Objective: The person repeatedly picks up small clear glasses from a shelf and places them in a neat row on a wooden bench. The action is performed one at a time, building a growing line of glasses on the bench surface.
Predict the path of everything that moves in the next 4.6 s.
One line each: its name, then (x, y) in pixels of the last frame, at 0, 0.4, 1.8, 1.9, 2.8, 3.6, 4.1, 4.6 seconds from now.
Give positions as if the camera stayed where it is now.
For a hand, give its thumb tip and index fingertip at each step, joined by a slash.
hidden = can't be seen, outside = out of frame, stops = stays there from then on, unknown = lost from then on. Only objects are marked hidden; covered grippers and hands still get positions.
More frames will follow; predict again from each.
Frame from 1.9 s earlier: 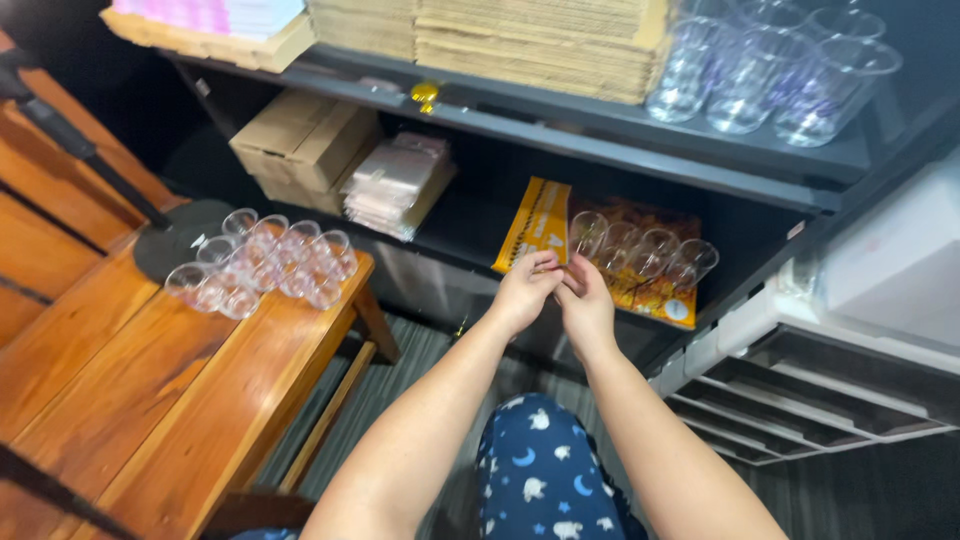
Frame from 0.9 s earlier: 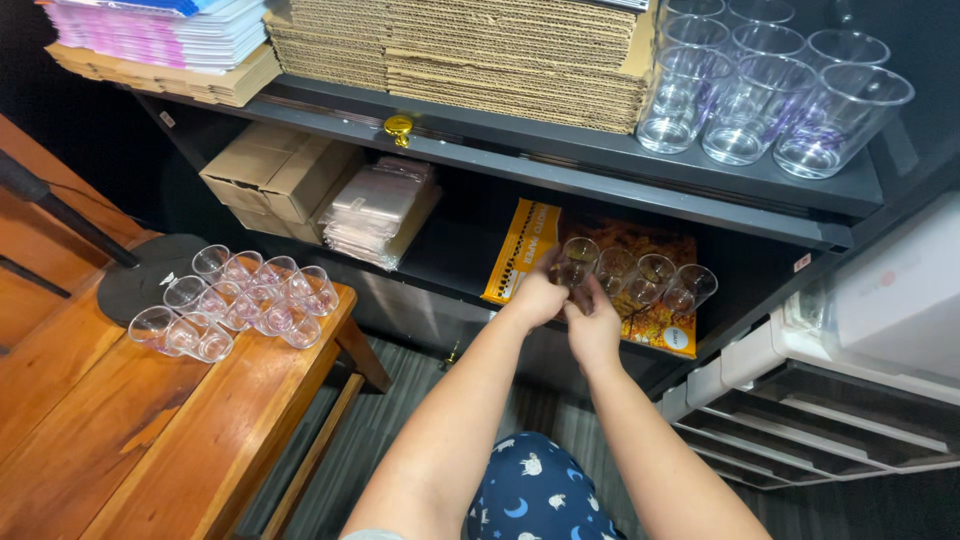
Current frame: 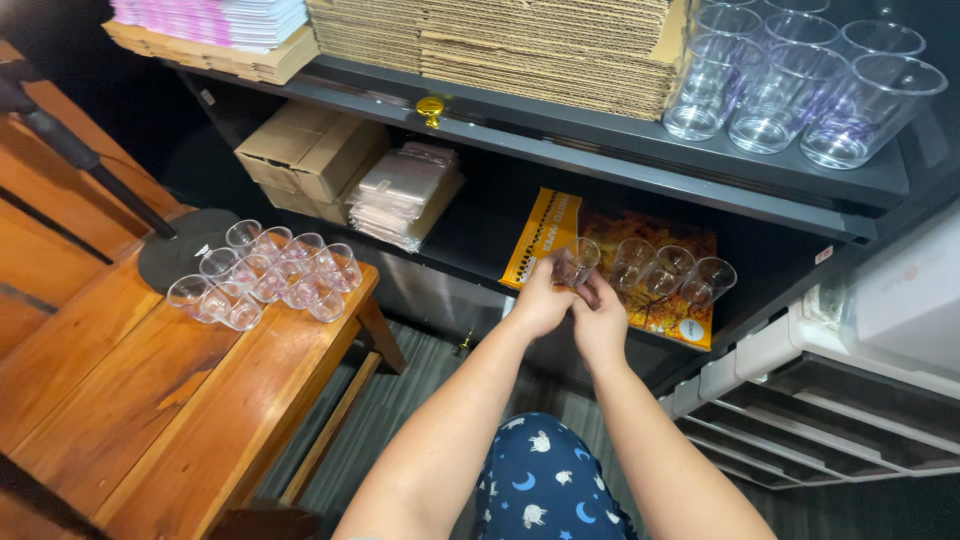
small clear glass: (576, 262) (489, 278) (253, 308) (254, 308) stops
left hand: (579, 291)/(565, 252) (495, 312)/(471, 269) (259, 348)/(225, 310) (260, 348)/(227, 310) (284, 354)/(262, 326) (517, 324)/(520, 297) (593, 282)/(591, 266) (610, 272)/(607, 235)
right hand: (569, 294)/(587, 265) (494, 313)/(509, 278) (250, 344)/(266, 304) (256, 342)/(270, 304) (298, 347)/(291, 320) (543, 318)/(552, 293) (611, 293)/(633, 271) (612, 285)/(631, 266)

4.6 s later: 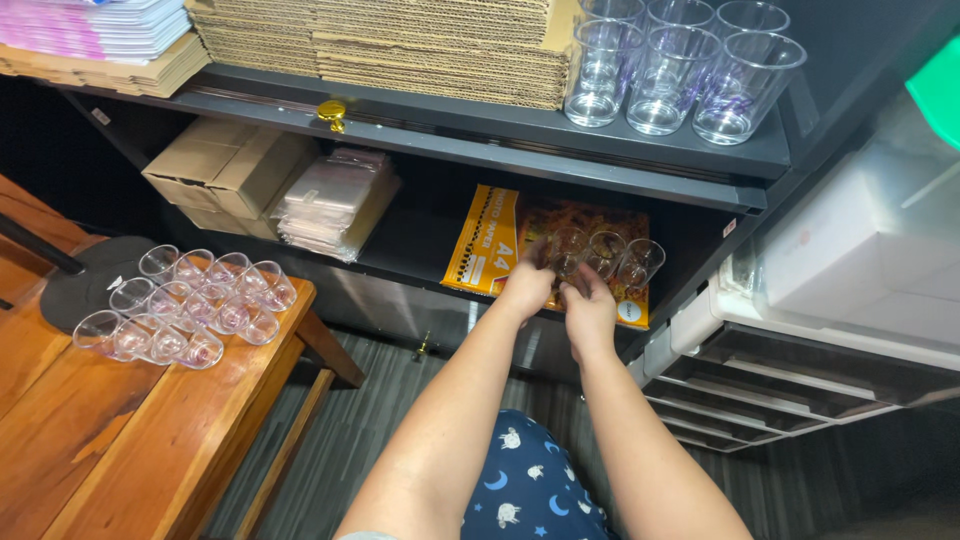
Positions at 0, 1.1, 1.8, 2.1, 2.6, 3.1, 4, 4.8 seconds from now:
small clear glass: (564, 252) (559, 267) (419, 298) (307, 334) (213, 372) (211, 373) (227, 366) (227, 366)
left hand: (557, 272)/(552, 234) (557, 301)/(550, 258) (430, 333)/(401, 295) (319, 376)/(284, 335) (235, 406)/(192, 372) (239, 404)/(191, 374) (238, 407)/(182, 393) (450, 371)/(437, 338)
right hand: (562, 284)/(580, 263) (560, 295)/(578, 269) (427, 329)/(442, 290) (322, 366)/(328, 321) (238, 401)/(239, 353) (233, 401)/(235, 353) (235, 403)/(243, 352) (489, 344)/(503, 307)

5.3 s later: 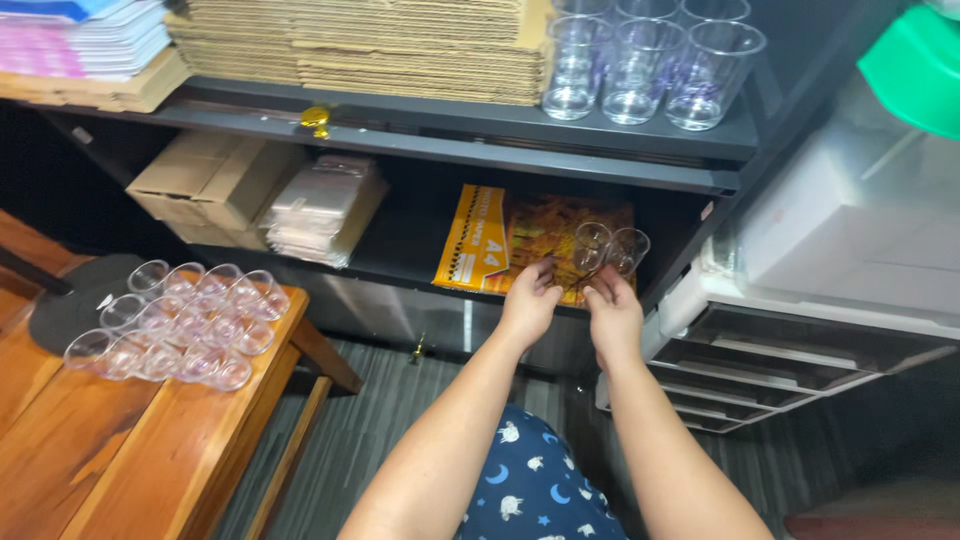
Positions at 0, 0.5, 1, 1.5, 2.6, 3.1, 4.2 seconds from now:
small clear glass: (590, 246) (591, 247) (578, 255) (569, 271) (392, 306) (147, 376) (101, 378)
left hand: (564, 286)/(552, 260) (581, 270)/(571, 235) (572, 285)/(568, 248) (562, 305)/(553, 262) (401, 356)/(367, 308) (163, 417)/(98, 383) (109, 407)/(63, 383)
right hand: (584, 285)/(608, 262) (588, 277)/(612, 254) (588, 282)/(597, 256) (575, 297)/(591, 267) (403, 338)/(410, 295) (184, 409)/(171, 356) (129, 415)/(113, 362)

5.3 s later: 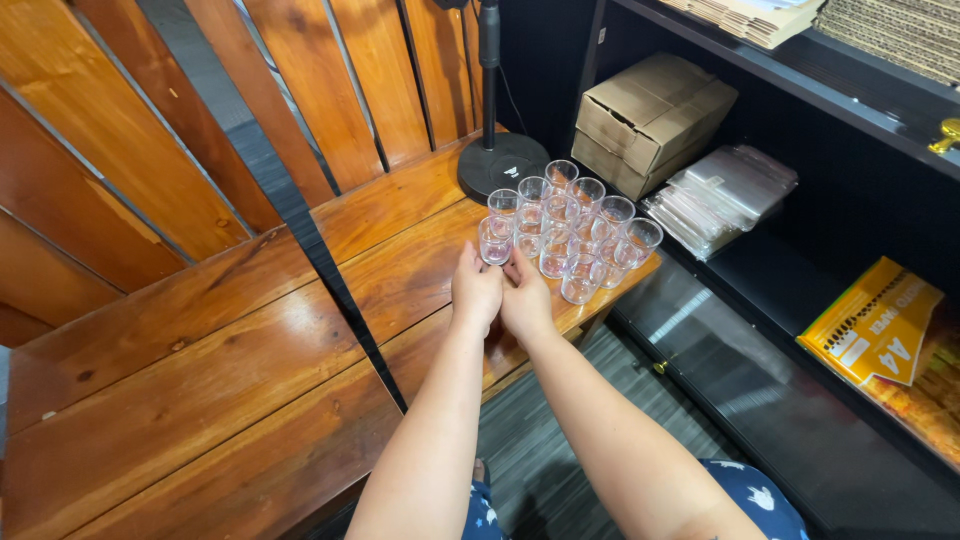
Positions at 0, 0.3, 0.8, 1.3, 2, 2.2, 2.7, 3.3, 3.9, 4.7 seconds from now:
small clear glass: outside outside outside outside outside outside outside outside outside (615, 326)
left hand: (500, 271)/(470, 241) (519, 288)/(488, 265) (680, 376)/(680, 348) (890, 459)/(896, 438) outside outside outside outside (893, 444)/(901, 394) (586, 352)/(566, 299)
right hand: (495, 274)/(517, 244) (508, 296)/(522, 266) (667, 378)/(678, 339) (881, 459)/(906, 436) outside outside outside outside (907, 451)/(956, 434) (597, 349)/(612, 314)

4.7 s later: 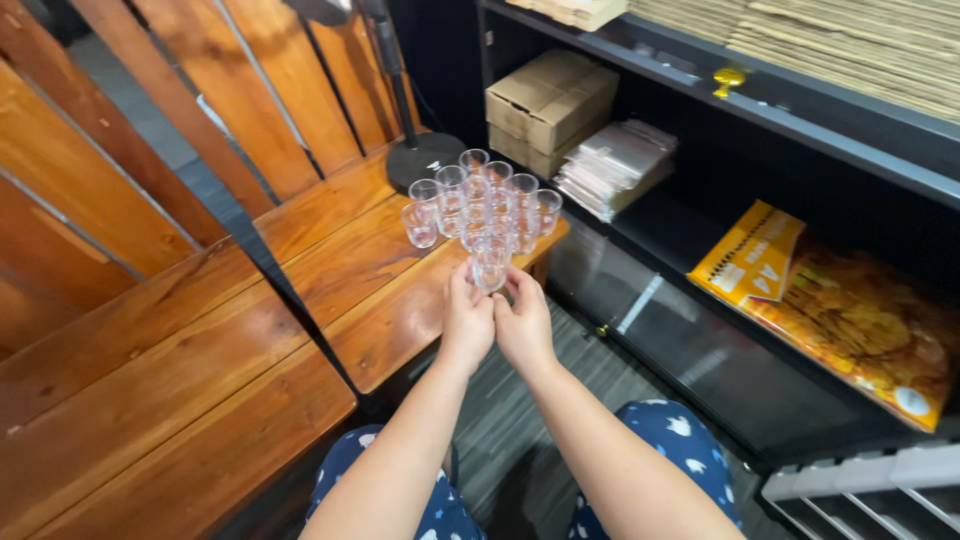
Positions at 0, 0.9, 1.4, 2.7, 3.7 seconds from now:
small clear glass: (489, 264) (432, 229) stops
left hand: (489, 301)/(468, 259) (437, 268)/(424, 235) (437, 269)/(421, 236) (437, 273)/(421, 237) (431, 275)/(420, 239)
right hand: (495, 295)/(506, 265) (443, 265)/(456, 235) stops

